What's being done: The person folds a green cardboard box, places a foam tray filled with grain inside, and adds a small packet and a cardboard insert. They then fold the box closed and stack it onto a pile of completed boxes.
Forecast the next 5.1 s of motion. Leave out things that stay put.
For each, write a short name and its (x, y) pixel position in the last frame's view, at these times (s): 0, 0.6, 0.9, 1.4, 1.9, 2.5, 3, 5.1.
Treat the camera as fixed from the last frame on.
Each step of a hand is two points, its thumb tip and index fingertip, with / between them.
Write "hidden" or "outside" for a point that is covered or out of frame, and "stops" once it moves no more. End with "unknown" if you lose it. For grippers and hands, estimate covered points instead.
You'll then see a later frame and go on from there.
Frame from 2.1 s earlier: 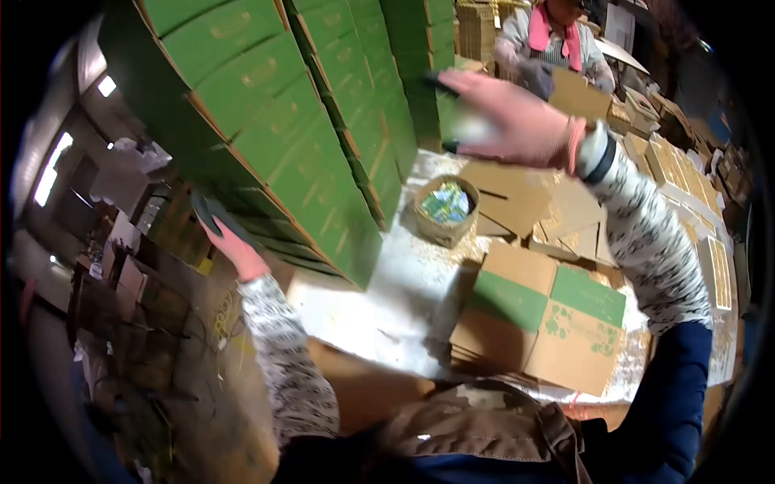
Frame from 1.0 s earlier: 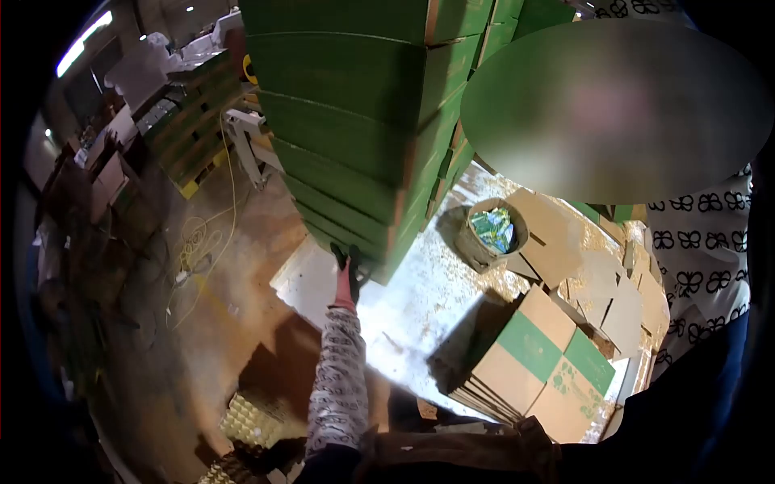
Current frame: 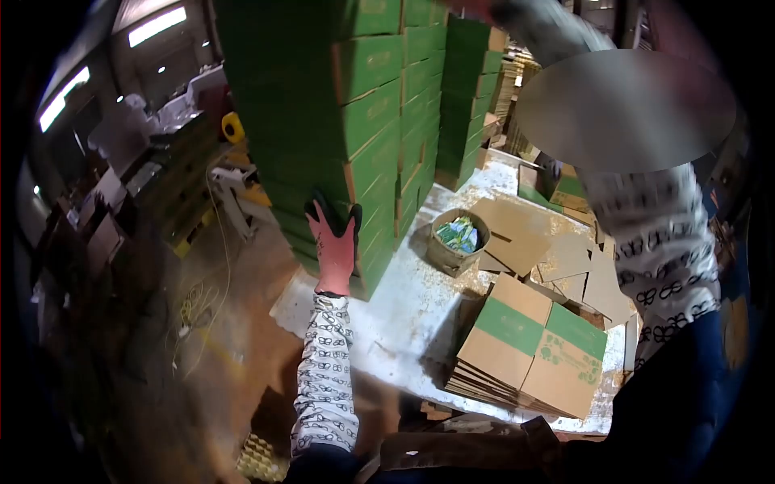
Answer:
green cardboard box: (533, 345) (533, 345) (542, 351) (562, 375) (579, 364) (557, 326) (586, 336) (576, 345)
white foam tray of grain: hidden (684, 325) (684, 325) (684, 325) (684, 325) (684, 325) (684, 325) (603, 313)

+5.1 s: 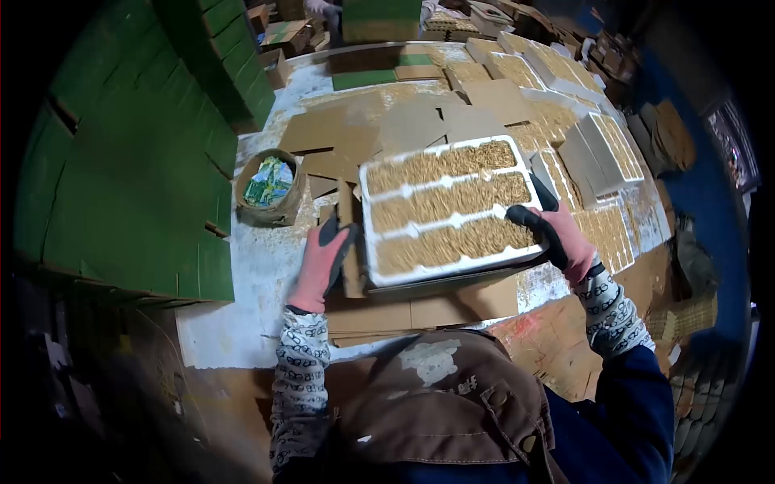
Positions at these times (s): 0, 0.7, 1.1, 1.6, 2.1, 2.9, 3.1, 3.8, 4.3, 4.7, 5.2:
green cardboard box: (424, 276) (421, 256) (423, 257) (423, 257) (423, 257) (426, 265) (429, 266) (301, 314) (250, 323) stops
green cardboard box: (418, 312) (418, 312) (418, 312) (418, 312) (418, 312) (418, 312) (418, 312) (418, 312) (418, 312) (448, 266) (489, 226)
white foam tray of grain: (448, 212) (418, 264) (418, 264) (418, 264) (418, 264) hidden hidden hidden hidden hidden hidden
cardboard insert sheet: hidden (478, 130) (480, 98) (533, 106) (553, 135) (425, 272) (422, 270) (295, 314) (243, 332) stops
left hand: (346, 231)/(340, 220) (305, 266)/(311, 260) (286, 196)/(276, 188) (316, 224)/(299, 203) (287, 210)/(282, 206) (346, 283)/(317, 253) (351, 292)/(339, 270) (271, 373)/(278, 352) (331, 377)/(327, 358) (406, 365)/(409, 300) (415, 280)/(397, 242)
right hand: (520, 222)/(511, 189) (491, 175)/(492, 139) (517, 130)/(518, 112) (594, 156)/(606, 146) (616, 181)/(627, 164) (487, 252)/(489, 238) (518, 211)/(513, 184) (346, 314)/(348, 290) (355, 329)/(341, 271) (534, 268)/(540, 229) (544, 209)/(552, 172)

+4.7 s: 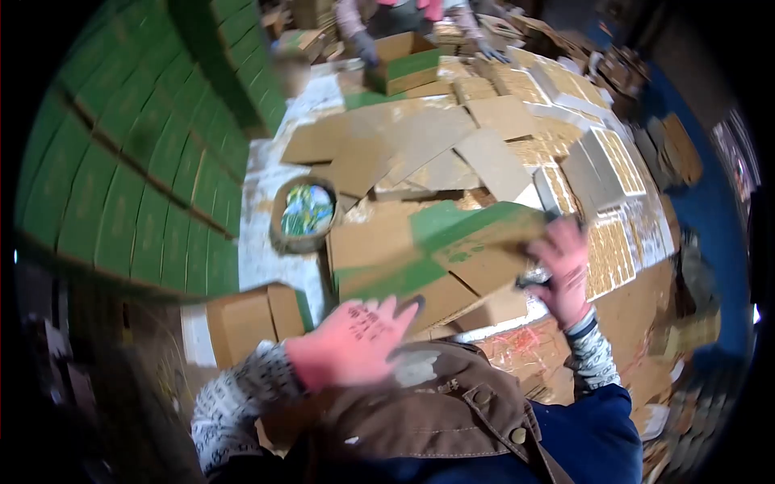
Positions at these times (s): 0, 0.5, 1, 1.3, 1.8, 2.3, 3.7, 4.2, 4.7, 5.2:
green cardboard box: (442, 272) (459, 242) (435, 235) (452, 255) (430, 265) (443, 260) (435, 279) (435, 279) (435, 282) (434, 271)
white foam tray of grain: (612, 163) (612, 163) (612, 163) (612, 163) (610, 166) (599, 172) (431, 283) (431, 283) hidden hidden
cardboard insert sheet: (493, 163) (493, 163) (493, 163) (493, 163) (493, 163) (493, 163) (490, 148) (536, 149) (429, 285) (445, 278)
left hand: (399, 364)/(404, 304) (409, 284)/(394, 248) (381, 285)/(372, 248) (377, 282)/(368, 254) (382, 257)/(359, 235) (385, 254)/(368, 238) (318, 221)/(306, 209) (294, 212)/(290, 191) (367, 303)/(346, 273) (390, 301)/(369, 279)
right hand: (525, 277)/(531, 239) (534, 220)/(543, 185) (489, 153)/(486, 125) (517, 245)/(532, 225) (622, 190)/(639, 194) (635, 205)/(628, 198) (505, 178)/(503, 159) (563, 184)/(566, 153) (491, 318)/(470, 303) (478, 261)/(476, 261)

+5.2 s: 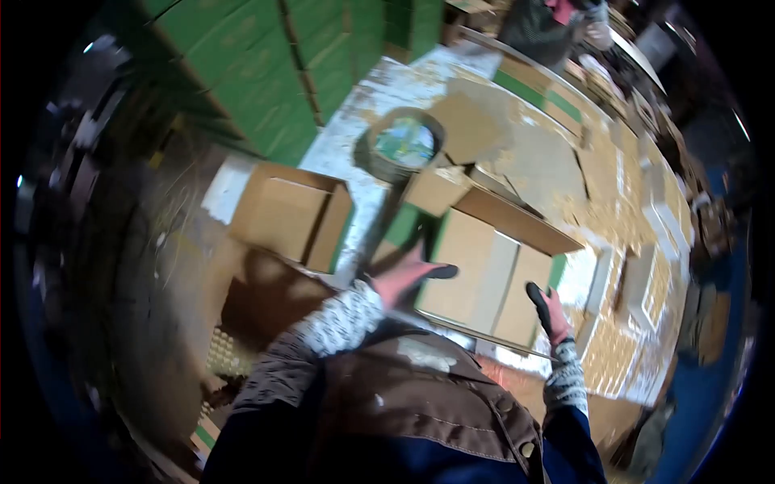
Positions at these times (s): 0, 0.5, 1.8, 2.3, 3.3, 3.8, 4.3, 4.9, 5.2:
green cardboard box: (487, 269) (323, 225) (282, 204) stops
green cardboard box: (406, 230) (406, 230) (569, 286) (492, 237) (486, 260) (509, 264) (474, 245) (500, 263) (500, 263)
white foam tray of grain: (648, 288) (648, 288) hidden hidden (648, 289) (650, 284) (548, 258) (486, 268) (486, 268)
cardboard insert sheet: (496, 281) (297, 224) (273, 209) stops
left hand: (443, 268)/(434, 236) (215, 224)/(227, 216) (524, 281)/(514, 254) (442, 257)/(431, 172) (467, 215)/(458, 193) (468, 211)/(464, 194) (476, 219)/(472, 200) (422, 156)/(414, 142) (408, 160)/(404, 137)
right hand: (532, 286)/(527, 286) (364, 236)/(385, 212) (617, 301)/(636, 281) (578, 167)/(570, 148) (645, 307)/(647, 329) (648, 345)/(652, 337) (598, 298)/(614, 269) (581, 206)/(593, 204) (564, 200)/(576, 203)

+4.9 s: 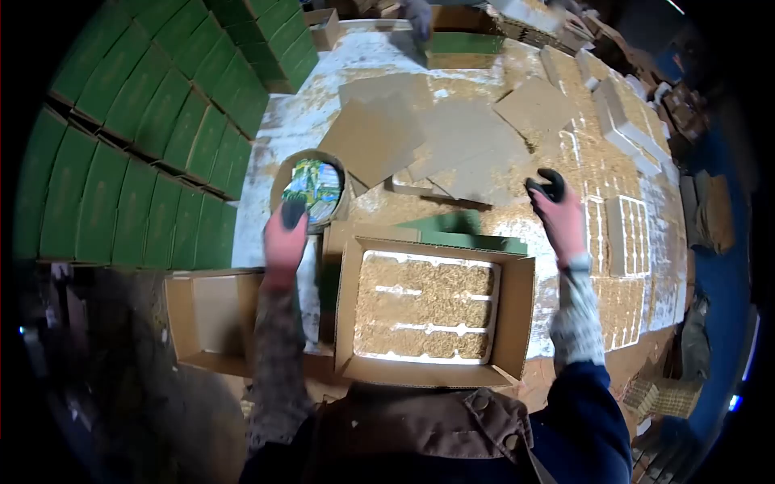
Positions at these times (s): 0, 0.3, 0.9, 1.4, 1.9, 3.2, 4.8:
green cardboard box: (434, 311) (434, 311) (434, 311) (431, 336) (432, 307) (205, 326) (205, 326)
green cardboard box: (436, 232) (436, 232) (436, 232) (436, 232) (436, 232) (425, 308) (408, 309)
cardboard insert sheet: hidden (504, 157) (568, 201) (418, 345) (431, 332) (184, 325) (184, 325)
small green packet: hidden (297, 191) (269, 196) hidden hidden hidden hidden
left hand: (314, 220)/(302, 206) (317, 211)/(304, 189) (275, 198)/(267, 197) (347, 338)/(332, 297) (386, 331)/(376, 284) (365, 406)/(371, 366) (329, 297)/(318, 272)
right hand: (515, 199)/(533, 184) (505, 176)/(522, 170) (602, 241)/(615, 219) (472, 372)/(457, 360) (481, 312)/(489, 289) (482, 391)/(479, 364) (517, 385)/(543, 346)

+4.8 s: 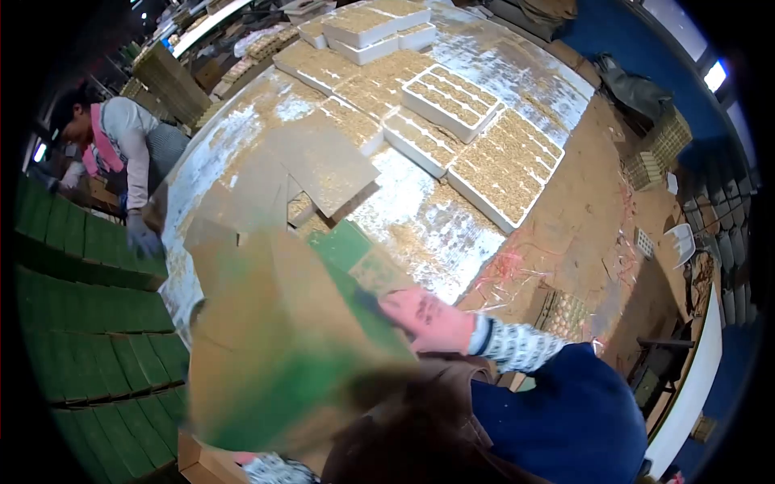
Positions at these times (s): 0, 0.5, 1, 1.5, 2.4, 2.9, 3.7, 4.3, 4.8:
green cardboard box: (297, 351) (323, 323) (286, 351) (304, 331) (318, 323) (318, 323) (304, 340) (192, 391) (205, 470)
white foam tray of grain: (494, 188) (496, 188) (338, 238) (328, 313) (329, 323) (329, 323) hidden hidden hidden
cardboard insert sheet: (325, 163) (325, 163) (325, 163) (325, 163) (302, 176) (321, 144) hidden hidden (199, 469)
left hand: (252, 386)/(235, 377) (248, 346)/(232, 333) (236, 335)/(231, 326) (256, 362)/(235, 346) (223, 337)/(208, 332) (212, 358)/(204, 351) (302, 377)/(266, 350) outside outside
right hand: (398, 337)/(378, 289) (515, 202)/(535, 196) (454, 253)/(436, 236) (366, 300)/(350, 255) (329, 189)/(342, 176) (355, 152)/(354, 148) (342, 289)/(343, 272) (252, 360)/(239, 343) (242, 429)/(228, 422)

